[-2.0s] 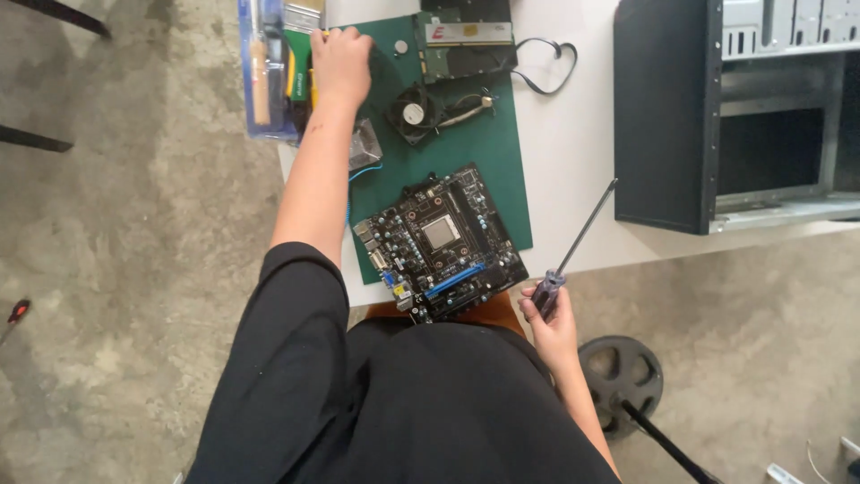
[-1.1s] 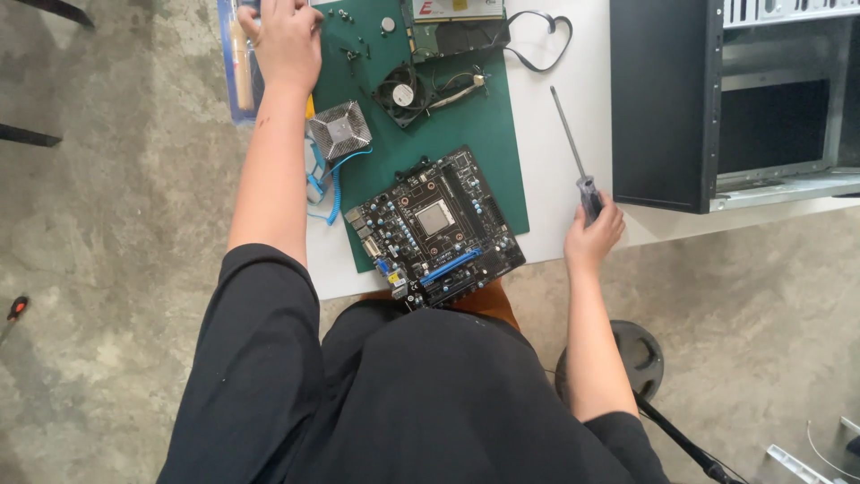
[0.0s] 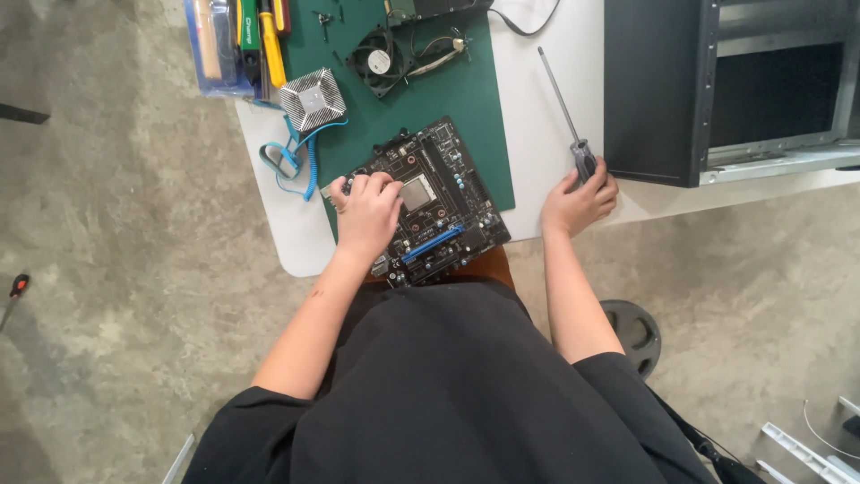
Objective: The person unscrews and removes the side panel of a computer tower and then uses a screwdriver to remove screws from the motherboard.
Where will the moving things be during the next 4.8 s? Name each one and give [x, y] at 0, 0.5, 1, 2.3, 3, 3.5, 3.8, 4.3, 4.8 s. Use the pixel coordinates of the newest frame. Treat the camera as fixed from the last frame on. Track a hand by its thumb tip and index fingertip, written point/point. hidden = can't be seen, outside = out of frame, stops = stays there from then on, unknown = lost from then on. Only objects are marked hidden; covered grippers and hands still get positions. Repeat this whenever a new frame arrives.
long screwdriver with clear purple handle: [574, 133] [574, 135] [573, 135] [578, 135] [580, 134] [580, 134] [577, 133] [574, 145] [605, 246]
black plastic cooler bracket: [360, 176] [390, 146] [398, 171] [411, 173] stops
small dark screw: hidden hidden hidden hidden hidden hidden hidden [343, 158] [500, 197]
left hand: [397, 195]/[397, 184] [392, 151]/[385, 144] [402, 173]/[397, 168] [355, 128]/[350, 112] [327, 24]/[327, 18] [319, 32]/[327, 20] [310, 53]/[315, 61] [338, 159]/[343, 158] [493, 203]/[497, 197]
right hand: [575, 172]/[600, 159] [576, 175]/[601, 162] [575, 175]/[601, 161] [578, 173]/[604, 159] [585, 174]/[605, 161] [584, 173]/[604, 160] [580, 173]/[602, 160] [577, 186]/[597, 174] [663, 282]/[645, 245]

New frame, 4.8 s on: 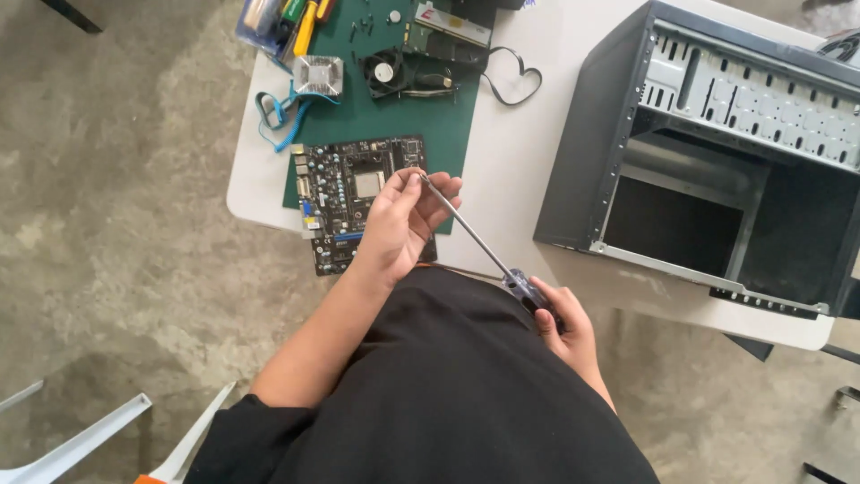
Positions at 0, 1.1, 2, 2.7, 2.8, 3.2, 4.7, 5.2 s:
long screwdriver with clear purple handle: [500, 265] [510, 279] [507, 181] [424, 149] [423, 150] [418, 151] [370, 135] [373, 142]
small dark screw: [422, 175] [419, 200] [405, 144] [362, 138] [363, 138] [365, 137] hidden hidden
left hand: [415, 177]/[420, 174] [406, 199]/[417, 198] [371, 177]/[371, 162] [377, 170]/[377, 169] [378, 169]/[378, 170] [376, 170]/[377, 170] [371, 172]/[376, 166] [364, 179]/[359, 161]
right hand: [536, 310]/[532, 276] [546, 323]/[556, 293] [571, 202]/[582, 190] [443, 148]/[467, 145] [442, 150]/[465, 144] [430, 150]/[453, 144] [397, 141]/[390, 132] [365, 153]/[371, 116]

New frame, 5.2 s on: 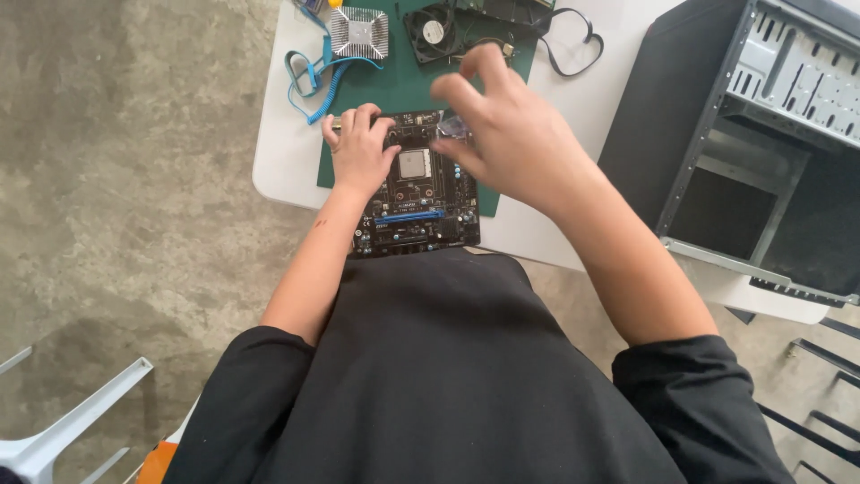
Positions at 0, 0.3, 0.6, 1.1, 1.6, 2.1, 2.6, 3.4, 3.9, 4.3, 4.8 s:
long screwdriver with clear purple handle: [451, 126] [448, 114] [452, 112] [452, 114] [454, 111] [451, 120] [454, 124] [449, 108] stops
left hand: [396, 148]/[392, 129] [389, 144]/[390, 134] [388, 141]/[390, 133] [388, 145]/[390, 135] [389, 145]/[390, 136] [388, 145]/[389, 135] [388, 144]/[389, 135] [433, 125]/[443, 102] [442, 118]/[454, 84] [448, 125]/[456, 86] [447, 120]/[467, 86]
right hand: [440, 138]/[453, 96] [452, 128]/[458, 95] [455, 116]/[481, 87] [485, 131]/[468, 98] [460, 127]/[477, 84] [460, 124]/[482, 103] [468, 146]/[465, 114] [430, 132]/[465, 94] [436, 121]/[467, 92] [435, 141]/[449, 90] [440, 119]/[463, 84]

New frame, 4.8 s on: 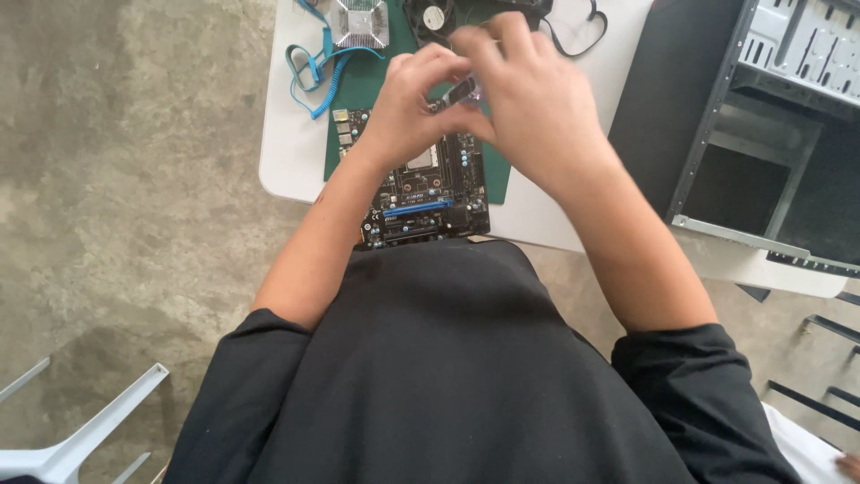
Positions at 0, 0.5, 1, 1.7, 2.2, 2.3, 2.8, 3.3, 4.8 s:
long screwdriver with clear purple handle: [464, 91] [465, 103] [470, 101] [472, 118] [482, 111] [475, 120] [482, 105] [606, 156] [589, 195]
left hand: [458, 104]/[477, 68] [397, 139]/[397, 131] [396, 134]/[394, 141] [400, 138]/[400, 127] [402, 137]/[398, 128] [402, 138]/[398, 128] [400, 138]/[396, 127] [404, 72]/[398, 67] [451, 185]/[447, 190]
right hand: [452, 103]/[475, 64] [513, 110]/[491, 93] [495, 101]/[501, 81] [459, 128]/[468, 110] [446, 109]/[460, 106] [436, 126]/[451, 123] [447, 85]/[465, 98] [731, 184]/[709, 171] [721, 189]/[691, 190]

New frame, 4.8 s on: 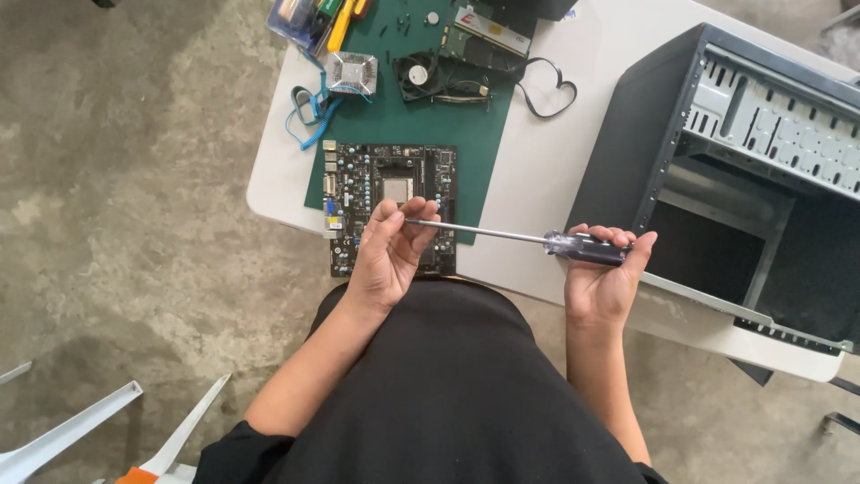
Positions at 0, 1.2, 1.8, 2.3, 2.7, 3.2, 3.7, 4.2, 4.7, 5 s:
long screwdriver with clear purple handle: [537, 239] [554, 260] [548, 242] [577, 218] [477, 153] [413, 135] [380, 129] [378, 124] [375, 128] [374, 131]
small dark screw: [406, 221] [411, 225] [411, 217] [450, 174] [382, 146] [357, 149] hidden hidden hidden hidden
left hand: [400, 214]/[396, 218] [402, 215]/[392, 229] [403, 214]/[399, 215] [435, 233]/[431, 211] [383, 215]/[377, 185] [389, 214]/[383, 192] [388, 177]/[368, 124] [397, 168]/[389, 107] [391, 152]/[380, 127] [393, 162]/[392, 102]
right hand: [656, 242]/[628, 240] [696, 291]/[663, 272] [647, 265]/[643, 242] [667, 247]/[663, 230] [519, 152]/[553, 137] [412, 138]/[441, 111] [355, 147]/[405, 126] [366, 132]/[397, 107] [346, 126]/[401, 129] [390, 138]/[391, 120]

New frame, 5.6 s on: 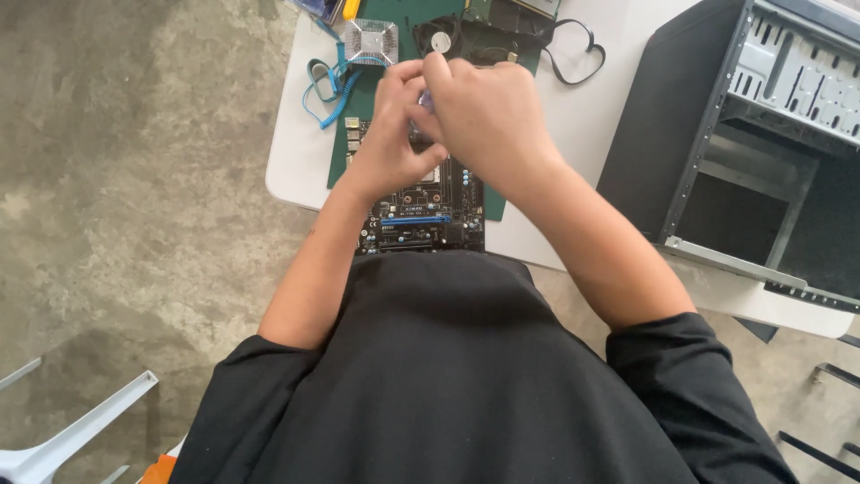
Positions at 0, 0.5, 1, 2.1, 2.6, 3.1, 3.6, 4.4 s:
long screwdriver with clear purple handle: [425, 100] [423, 110] [422, 84] [429, 98] [426, 95] [406, 99] [412, 120] [412, 141]
left hand: [439, 136]/[440, 89] [421, 116]/[436, 73] [417, 116]/[420, 76] [453, 140]/[443, 89] [434, 122]/[427, 85] [428, 114]/[411, 88] [432, 125]/[414, 109] [404, 151]/[400, 153]
right hand: [417, 106]/[445, 87] [453, 114]/[427, 93] [438, 135]/[414, 98] [412, 104]/[453, 94] [398, 103]/[449, 89] [445, 99]/[420, 89] [445, 124]/[419, 107] [400, 155]/[398, 130]

